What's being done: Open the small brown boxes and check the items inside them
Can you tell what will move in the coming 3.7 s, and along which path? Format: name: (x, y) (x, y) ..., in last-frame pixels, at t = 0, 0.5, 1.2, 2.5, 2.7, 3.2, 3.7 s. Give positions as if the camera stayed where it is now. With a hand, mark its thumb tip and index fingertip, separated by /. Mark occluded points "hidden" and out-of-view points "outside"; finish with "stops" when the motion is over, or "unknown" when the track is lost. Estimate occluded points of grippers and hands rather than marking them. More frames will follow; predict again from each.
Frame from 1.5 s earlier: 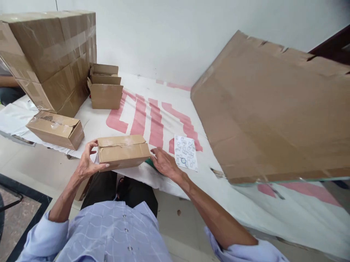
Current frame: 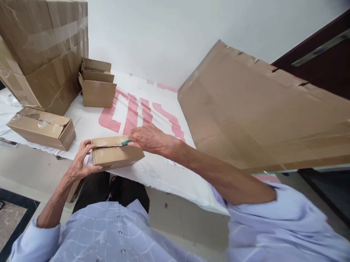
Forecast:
small brown cardboard box: (117, 152) (116, 148) (115, 152) (116, 149) (118, 150) (123, 151) (125, 145)
green utility knife: (127, 143) (152, 162) (162, 169) stops
pack of wet wipes: hidden hidden (112, 152) (112, 152) (111, 150) (124, 134) (123, 104)
left hand: (101, 167)/(99, 147) (100, 167)/(95, 133) (103, 153)/(94, 130) (97, 167)/(86, 138) (97, 164)/(87, 138) (95, 151)/(92, 132) (116, 96)/(108, 79)
right hand: (125, 143)/(133, 144) (152, 164)/(151, 162) (130, 170)/(134, 172) (118, 159)/(114, 151) (119, 160)/(112, 144) (132, 141)/(127, 122) (147, 92)/(136, 85)

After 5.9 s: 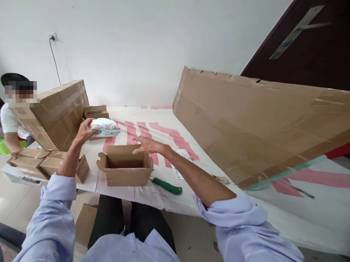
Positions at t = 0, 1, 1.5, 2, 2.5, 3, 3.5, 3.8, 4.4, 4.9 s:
small brown cardboard box: (127, 167) (116, 141) (99, 143) (96, 132) (96, 126) (94, 129) stops
small brown cardboard box: (65, 167) (65, 167) (65, 167) (65, 167) (65, 167) (102, 170) (121, 176) (120, 179) (122, 179) (117, 177)
green utility knife: (166, 186) (166, 186) (166, 186) (166, 186) (166, 186) (162, 184) (139, 170) (119, 171) (123, 173) (160, 178)
pack of wet wipes: (104, 128) (92, 140) hidden hidden hidden hidden hidden hidden hidden hidden
open empty brown box: (97, 116) (100, 125) (103, 115) stops
left hand: (99, 132)/(97, 122) (90, 126)/(88, 124) (98, 151)/(102, 144) (97, 133)/(97, 134) (96, 133)/(96, 118) (89, 179)/(95, 159) (110, 189)/(103, 160) (115, 194)/(105, 162) (114, 195)/(104, 164) (106, 193)/(100, 179)
right hand: (132, 152)/(130, 140) (127, 134)/(133, 133) (107, 129)/(107, 128) (147, 158)/(144, 156) (166, 187)/(166, 183) (167, 189)/(165, 187) (144, 172)/(144, 173) (127, 171)/(126, 172) (135, 171)/(139, 170) (165, 179)/(164, 178)

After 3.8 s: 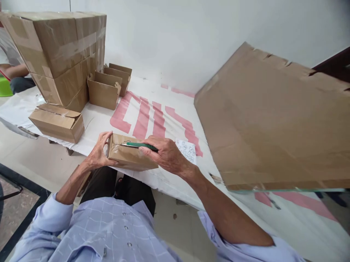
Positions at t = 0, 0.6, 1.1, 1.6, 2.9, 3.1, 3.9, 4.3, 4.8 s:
small brown cardboard box: (131, 154) (133, 153) (125, 149) (132, 151) (146, 144) stops
green utility knife: (140, 146) (141, 148) (170, 161) (162, 174) stops
left hand: (118, 165)/(114, 132) (116, 165)/(112, 133) (109, 162)/(105, 147) (121, 167)/(111, 126) (139, 166)/(138, 135) (140, 166)/(139, 135) (141, 166)/(142, 137) stops
right hand: (140, 147)/(136, 148) (146, 148)/(149, 148) (168, 162)/(166, 160) (144, 163)/(149, 146) (147, 148)/(143, 150) (147, 149)/(146, 153) (147, 150)/(147, 154) (148, 151)/(149, 156) (149, 149)/(147, 153)

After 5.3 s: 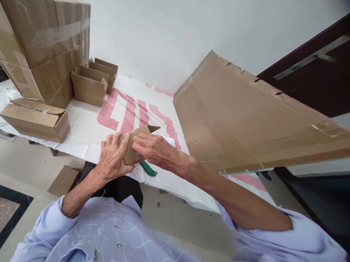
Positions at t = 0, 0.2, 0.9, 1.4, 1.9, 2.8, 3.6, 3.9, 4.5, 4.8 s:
small brown cardboard box: (137, 143) (136, 143) (132, 138) (133, 134) (134, 134) (132, 134) (136, 138) stops
left hand: (128, 165)/(129, 136) (128, 164)/(129, 136) (122, 157)/(122, 126) (125, 153)/(123, 123) (126, 152)/(125, 121) (125, 153)/(123, 123) (128, 159)/(129, 129) stops
right hand: (143, 144)/(138, 152) (142, 145)/(139, 154) (186, 136)/(186, 138) (174, 157)/(173, 156) (170, 156)/(168, 156) (171, 154)/(167, 156) (138, 142)/(136, 145) stops

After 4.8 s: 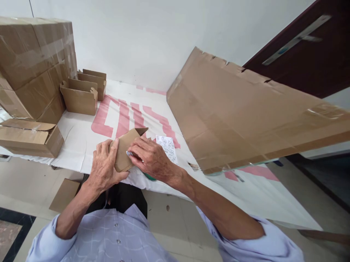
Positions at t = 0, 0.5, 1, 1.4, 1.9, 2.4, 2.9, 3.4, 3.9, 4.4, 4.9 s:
right hand: (131, 151)/(129, 155) (139, 151)/(137, 156) (132, 154)/(133, 157) (130, 152)/(129, 156) (131, 150)/(131, 154) (133, 149)/(134, 155) (132, 152)/(131, 156) (131, 152)/(132, 157) stops

